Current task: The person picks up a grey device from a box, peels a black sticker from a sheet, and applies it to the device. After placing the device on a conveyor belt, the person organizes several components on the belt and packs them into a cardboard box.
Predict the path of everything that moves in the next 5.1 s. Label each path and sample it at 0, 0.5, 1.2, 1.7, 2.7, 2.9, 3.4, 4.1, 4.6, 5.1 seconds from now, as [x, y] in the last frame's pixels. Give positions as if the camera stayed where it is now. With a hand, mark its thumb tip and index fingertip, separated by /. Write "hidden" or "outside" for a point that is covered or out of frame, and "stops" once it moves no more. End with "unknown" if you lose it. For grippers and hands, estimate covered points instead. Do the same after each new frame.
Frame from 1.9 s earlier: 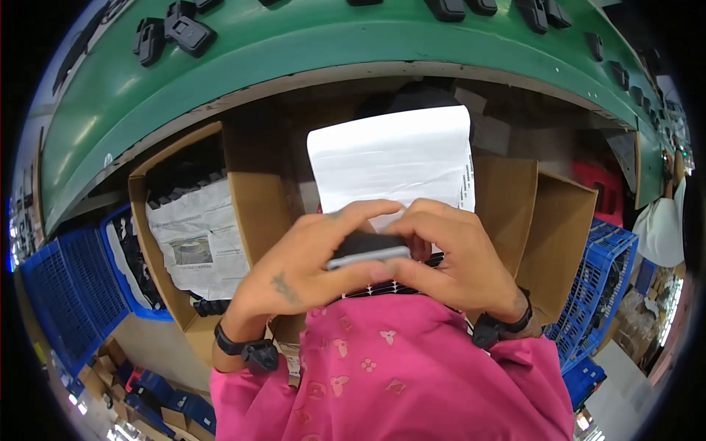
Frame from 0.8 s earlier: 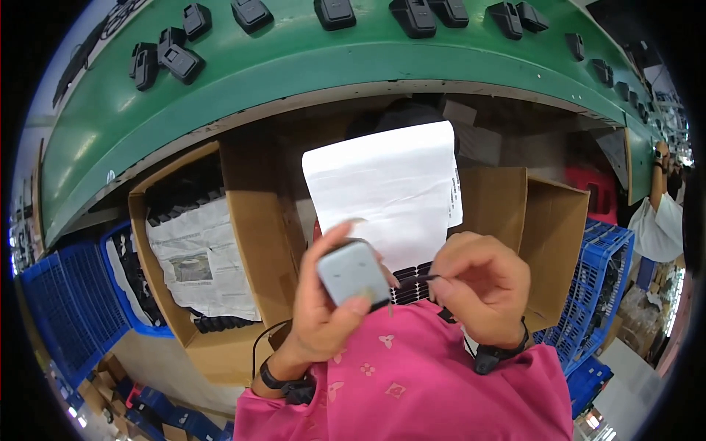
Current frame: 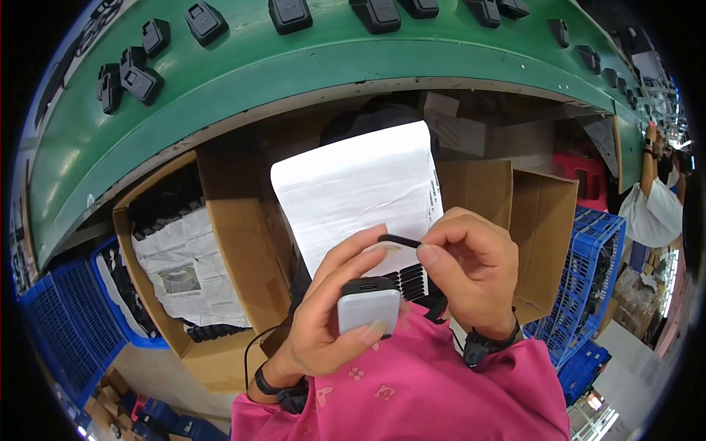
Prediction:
black device with grey base: [368, 308] [385, 294] [391, 294] [392, 291] [385, 287] [385, 282] [254, 233] [153, 243] stops
black sticker strip: [400, 240] [399, 287] [395, 292] [396, 287] [386, 286] [386, 282] [246, 222] hidden hidden hidden
left hand: [381, 328]/[385, 252] [400, 313]/[383, 244] [408, 312]/[391, 247] [409, 307]/[393, 244] [403, 299]/[383, 245] [400, 295]/[380, 241] [251, 215]/[258, 210] [160, 246]/[150, 246] [159, 246]/[150, 250] [179, 213]/[180, 229]
right hand: [432, 247]/[433, 243] [428, 298]/[429, 285] [422, 292]/[425, 282] [421, 287]/[424, 277] [410, 280]/[417, 274] [409, 270]/[421, 267] [488, 131]/[476, 143] [523, 79]/[505, 81] [529, 83]/[510, 85] [524, 84]/[505, 87]

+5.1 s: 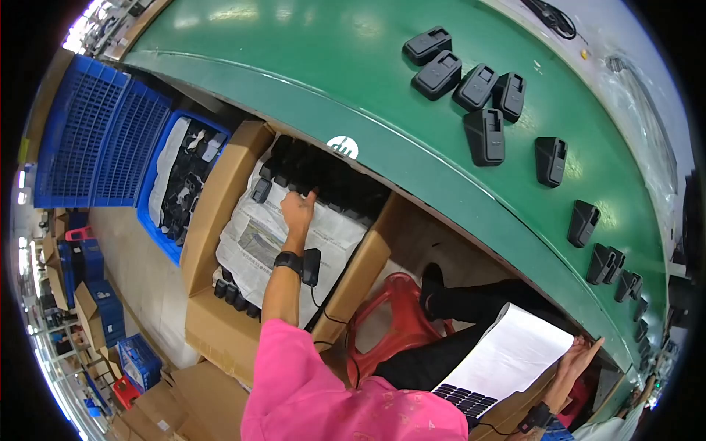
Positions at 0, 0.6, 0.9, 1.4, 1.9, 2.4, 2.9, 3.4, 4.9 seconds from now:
black wedge-shaped device: [475, 86] [475, 86] [475, 86] [482, 76] [477, 71] stops
black wedge-shaped device: [510, 96] [510, 96] [510, 96] [514, 86] [519, 82] stops
black wedge-shaped device: [485, 136] [485, 136] [485, 136] [485, 136] [485, 136] [485, 136] [485, 136] [494, 113] [495, 117]
black wedge-shaped device: [550, 161] [550, 161] [550, 161] [550, 161] [550, 161] [550, 161] [550, 161] [550, 161] [564, 189]
left hand: [318, 191]/[303, 201] [314, 191]/[308, 178] [451, 246]/[444, 173] [554, 145]/[524, 75] [256, 165]/[250, 161] [285, 176]/[276, 170] [446, 193]/[431, 86] [545, 197]/[547, 123] [521, 133]/[515, 99]
right hand: [604, 338]/[594, 331] [605, 341]/[593, 335] [601, 337]/[592, 327] [603, 331]/[590, 326] [602, 335]/[594, 330] [608, 342]/[595, 336] [603, 342]/[591, 337] [597, 342]/[584, 330] [541, 207]/[579, 179]

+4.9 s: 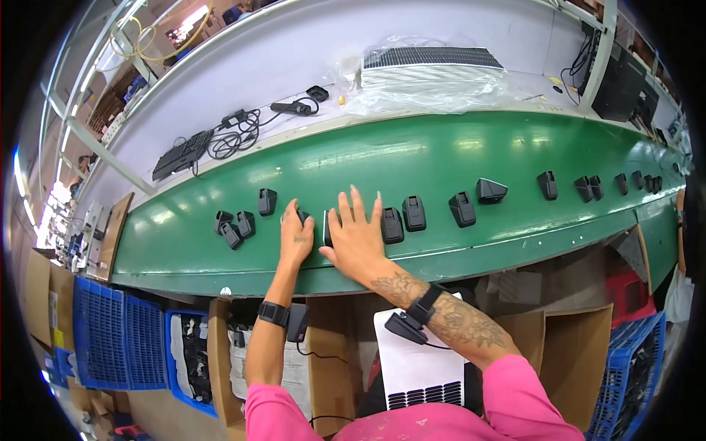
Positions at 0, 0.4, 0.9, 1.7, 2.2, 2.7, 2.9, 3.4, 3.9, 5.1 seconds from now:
black device with grey base: [222, 220] [222, 220] [222, 220] [222, 220] [222, 220] [222, 220] [222, 220] [222, 220] [217, 218] [333, 243]
black wedge-shaped device: [231, 234] [231, 234] [231, 234] [231, 234] [231, 234] [248, 215] [287, 207] hidden hidden hidden
black wedge-shaped device: [245, 224] [245, 224] [245, 224] [245, 224] [245, 224] [261, 202] [302, 196] hidden hidden hidden
black wedge-shaped device: [267, 201] [267, 201] [267, 201] [267, 201] [271, 203] [280, 197] [325, 194] hidden hidden hidden
black wedge-shaped device: [301, 218] [303, 228] [355, 221] hidden hidden hidden hidden hidden hidden hidden
black wedge-shaped device: [330, 227] [348, 224] [372, 220] [467, 206] [437, 205] [437, 205] [437, 205] hidden hidden hidden
black wedge-shaped device: hidden [361, 222] [391, 212] [481, 190] [456, 192] [456, 192] [456, 192] hidden hidden hidden
black wedge-shaped device: [414, 213] [414, 213] [414, 213] [508, 191] [475, 190] [475, 190] [475, 190] hidden hidden hidden
black wedge-shaped device: [462, 208] [462, 208] [462, 208] [542, 206] [524, 202] [524, 202] [524, 202] [524, 202] hidden hidden
black wedge-shaped device: [491, 191] [491, 191] [492, 192] [536, 195] [536, 195] [536, 195] [536, 195] [536, 195] hidden hidden
black device with grey base: hidden hidden hidden hidden hidden hidden hidden hidden [396, 194] [433, 181]
left hand: [313, 215]/[299, 200] [311, 230]/[304, 210] [387, 243]/[363, 201] [463, 210]/[448, 170] [295, 200]/[277, 184] [296, 197]/[274, 195] [339, 198]/[318, 189] [361, 191]/[339, 169] [225, 216]/[216, 205] [341, 242]/[331, 233]
right hand: [334, 246]/[340, 209] [325, 238]/[322, 208] [486, 203]/[490, 173] [474, 196]/[493, 167] [474, 223]/[489, 182] [483, 239]/[496, 198] [460, 242]/[475, 200] [400, 224]/[411, 180] [389, 216]/[392, 191] [538, 207]/[572, 181]

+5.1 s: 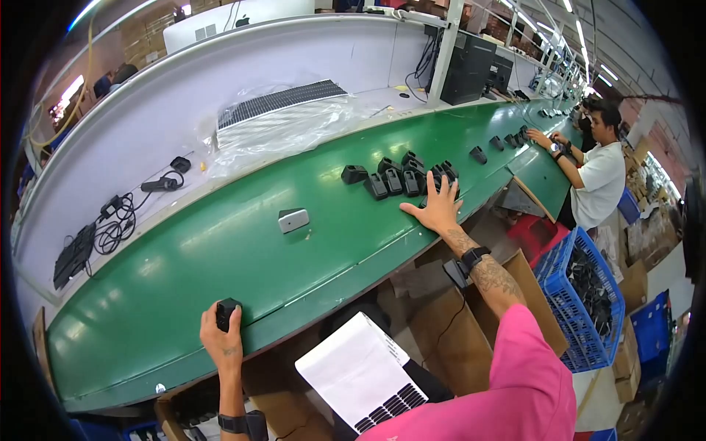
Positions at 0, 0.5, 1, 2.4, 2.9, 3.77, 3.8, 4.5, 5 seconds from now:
black device with grey base: [227, 314] [224, 309] [223, 303] [385, 382] [376, 380] [405, 407] stops
left hand: [235, 311]/[223, 306] [240, 318]/[224, 309] [247, 308]/[229, 297] [364, 381]/[345, 362] [377, 378]/[354, 360] [403, 406]/[391, 381] stops
right hand: [404, 207]/[429, 172] [396, 178]/[410, 153] [347, 186]/[344, 163] [411, 400]/[412, 384] [411, 398]/[411, 394] [405, 392]/[407, 388] stops

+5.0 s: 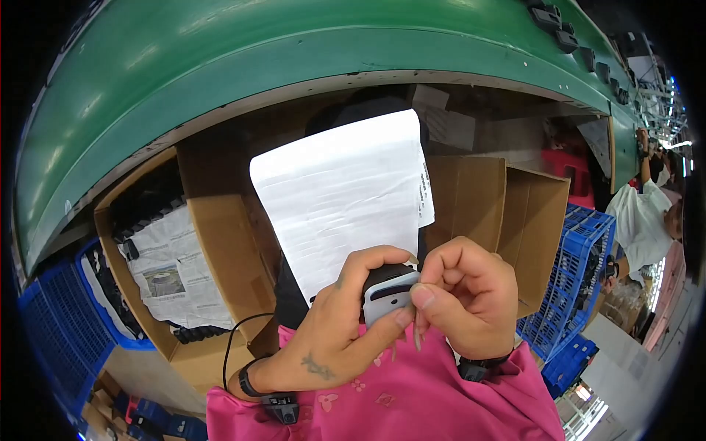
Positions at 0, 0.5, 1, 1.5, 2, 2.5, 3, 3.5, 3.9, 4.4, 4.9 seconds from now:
black device with grey base: [389, 294] [388, 294] [388, 291] [360, 269] [313, 243] [326, 227] [363, 256] [395, 285] [396, 286] [393, 286] [373, 259]
black sticker strip: [390, 292] [390, 291] [390, 287] [352, 259] [303, 283] [349, 266] hidden hidden hidden hidden hidden
black sticker strip: hidden hidden hidden hidden hidden hidden [420, 261] [407, 283] [404, 282] [401, 280] [375, 240]
left hand: [411, 312]/[401, 255] [409, 310]/[398, 255] [408, 306]/[398, 253] [371, 276]/[359, 228] [268, 246]/[306, 187] [323, 255]/[318, 181] [386, 281]/[367, 207] [415, 308]/[404, 235] [417, 308]/[407, 237] [413, 310]/[403, 241] [389, 272]/[382, 225]
right hand: [419, 289]/[425, 282] [417, 285]/[425, 280] [415, 278]/[425, 276] [386, 299]/[385, 272] [377, 287]/[373, 266] [367, 293]/[370, 284] [443, 269]/[444, 256] [438, 284]/[447, 273] [436, 281]/[443, 273] [429, 279]/[437, 269] [421, 227]/[440, 222]

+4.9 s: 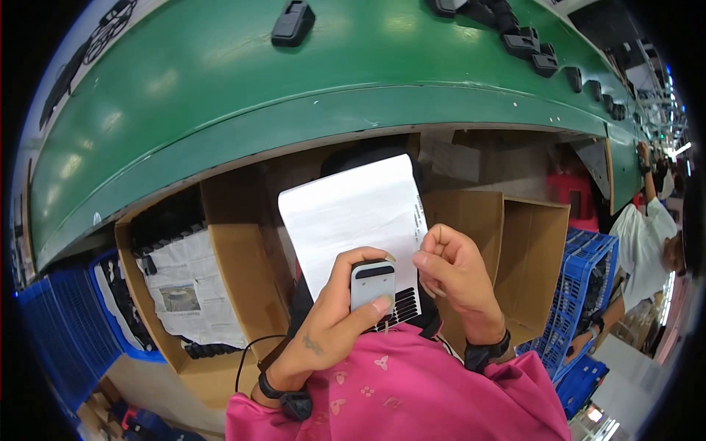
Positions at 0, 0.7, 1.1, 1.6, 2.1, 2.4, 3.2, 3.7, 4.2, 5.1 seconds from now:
black device with grey base: [148, 265] [148, 265] [148, 265] [148, 265] [148, 265] [148, 265] [148, 265] [148, 265] [148, 265] [202, 243]
black device with grey base: [373, 288] [324, 246] [194, 257] [221, 234] [218, 243] [224, 233] stops
left hand: [384, 298]/[380, 259] [315, 287]/[271, 242] [198, 254]/[189, 254] [226, 238]/[215, 237] [212, 235]/[215, 243] [220, 243]/[220, 245] [224, 241]/[207, 242] [222, 238]/[222, 246] [173, 262]/[158, 262] [215, 245]/[208, 248]
right hand: [414, 260]/[431, 256] [320, 265]/[319, 237] [469, 162]/[460, 165] [485, 190]/[480, 195] [483, 190]/[479, 193] [478, 194]/[473, 198] [468, 201]/[465, 203] [465, 205]/[461, 207] [478, 217]/[477, 223] [474, 230]/[476, 236]

